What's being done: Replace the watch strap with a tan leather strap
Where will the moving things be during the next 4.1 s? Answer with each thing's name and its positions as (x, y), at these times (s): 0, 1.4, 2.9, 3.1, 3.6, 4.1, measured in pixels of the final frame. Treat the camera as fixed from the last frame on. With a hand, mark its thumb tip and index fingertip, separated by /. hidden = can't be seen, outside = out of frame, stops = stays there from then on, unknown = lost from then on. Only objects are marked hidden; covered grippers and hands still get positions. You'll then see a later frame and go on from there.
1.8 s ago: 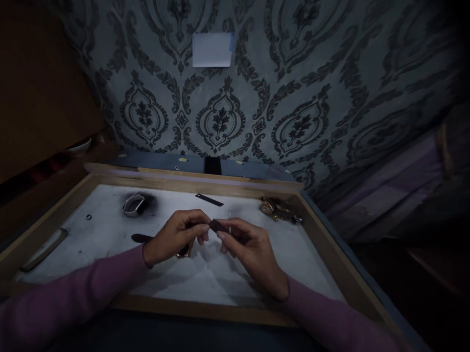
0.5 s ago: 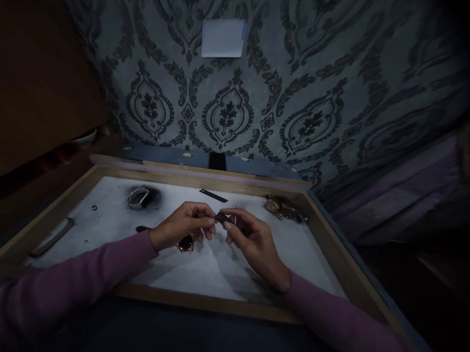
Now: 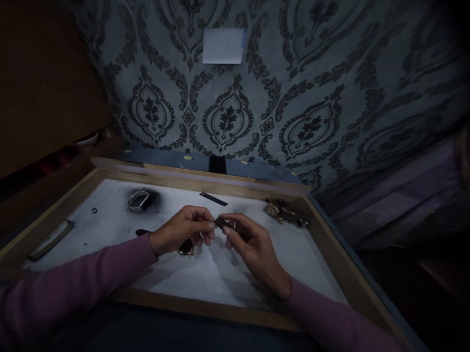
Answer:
brown leather strap half with buckle: (222, 224) (222, 222) (243, 226) (241, 226) (240, 228) (240, 233)
left hand: (221, 225)/(213, 228) (222, 225)/(212, 228) (193, 221)/(191, 227) (194, 224)/(192, 231) (203, 226)/(202, 231) (236, 232)/(234, 236)
right hand: (223, 227)/(218, 218) (223, 224)/(218, 215) (244, 226)/(238, 221) (242, 226)/(236, 221) (243, 229)/(236, 223) (241, 238)/(234, 227)

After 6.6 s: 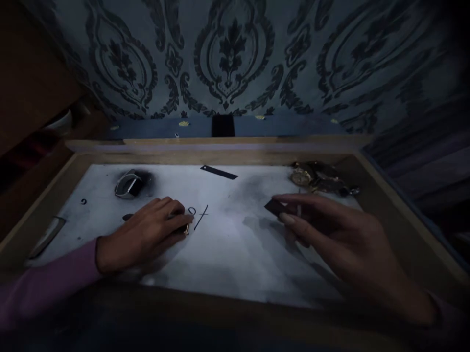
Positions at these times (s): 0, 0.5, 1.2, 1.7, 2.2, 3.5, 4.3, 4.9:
brown leather strap half with buckle: (278, 208) (292, 202) (305, 196) (313, 182) (351, 168) (225, 207) (219, 210) (222, 212)
left hand: (186, 229)/(194, 222) (203, 243)/(233, 237) (201, 266)/(217, 269) (205, 215)/(206, 218) (202, 209)/(204, 218) (220, 213)/(212, 221) (218, 211)/(211, 219) (218, 213)/(214, 211)
right hand: (280, 213)/(272, 200) (289, 206)/(286, 191) (309, 201)/(303, 184) (316, 184)/(306, 174) (363, 172)/(347, 158) (228, 209)/(224, 200) (221, 209)/(218, 202) (220, 211)/(216, 204)

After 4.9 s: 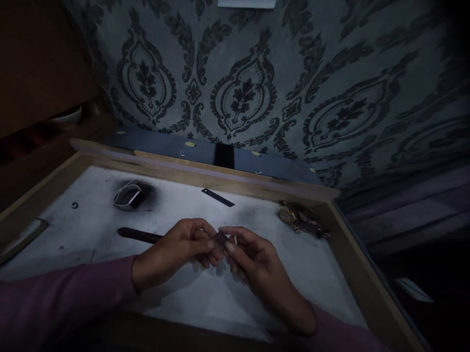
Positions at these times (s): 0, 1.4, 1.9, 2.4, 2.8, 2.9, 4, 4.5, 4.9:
brown leather strap half with buckle: (223, 242) (225, 241) (226, 244) (230, 248) (234, 253) (234, 253) (234, 253) (230, 246) (229, 243)
left hand: (223, 244)/(216, 239) (225, 245)/(216, 251) (222, 248)/(213, 254) (223, 249)/(217, 254) (226, 251)/(222, 256) (225, 252)/(222, 257) (228, 252)/(221, 256) (227, 247)/(215, 253) (225, 246)/(215, 255)
right hand: (224, 241)/(217, 232) (226, 244)/(219, 233) (221, 248)/(224, 244) (226, 251)/(223, 248) (228, 254)/(222, 249) (229, 254)/(221, 249) (230, 254)/(221, 248) (230, 248)/(224, 241) (229, 247)/(223, 238)

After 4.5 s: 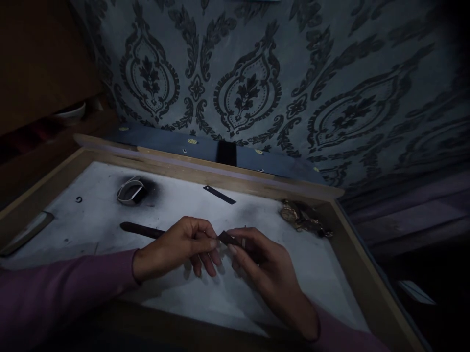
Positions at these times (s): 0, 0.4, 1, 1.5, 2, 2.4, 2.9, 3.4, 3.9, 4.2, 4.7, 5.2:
brown leather strap half with buckle: (231, 242) (229, 239) (230, 241) (230, 237) (228, 234) (226, 238) (225, 241) stops
left hand: (228, 242)/(216, 248) (226, 242)/(216, 250) (226, 242)/(216, 251) (224, 243)/(217, 250) (225, 241)/(216, 247) (220, 242)/(214, 247) (206, 247)/(201, 254) (205, 246)/(199, 257) (207, 245)/(204, 255) (203, 244)/(202, 254) (211, 239)/(205, 250) (218, 248)/(212, 250)
right hand: (231, 243)/(225, 237) (230, 242)/(224, 234) (229, 248)/(223, 240) (230, 241)/(225, 231) (231, 234)/(226, 227) (226, 243)/(220, 233) (226, 241)/(216, 235) (222, 244)/(214, 241) (226, 244)/(217, 238) (223, 240)/(216, 234) (222, 243)/(215, 235) (223, 245)/(212, 239)

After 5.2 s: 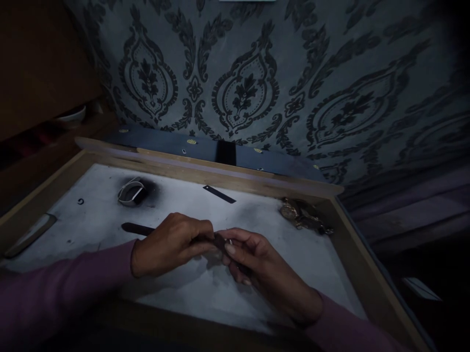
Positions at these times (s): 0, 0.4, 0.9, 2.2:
left hand: (218, 247)/(212, 249) (216, 248)/(215, 250) (216, 246)/(214, 254) (219, 229)/(207, 237)
right hand: (222, 244)/(212, 239) (225, 242)/(218, 231) (221, 247)/(220, 242) (235, 230)/(231, 224)

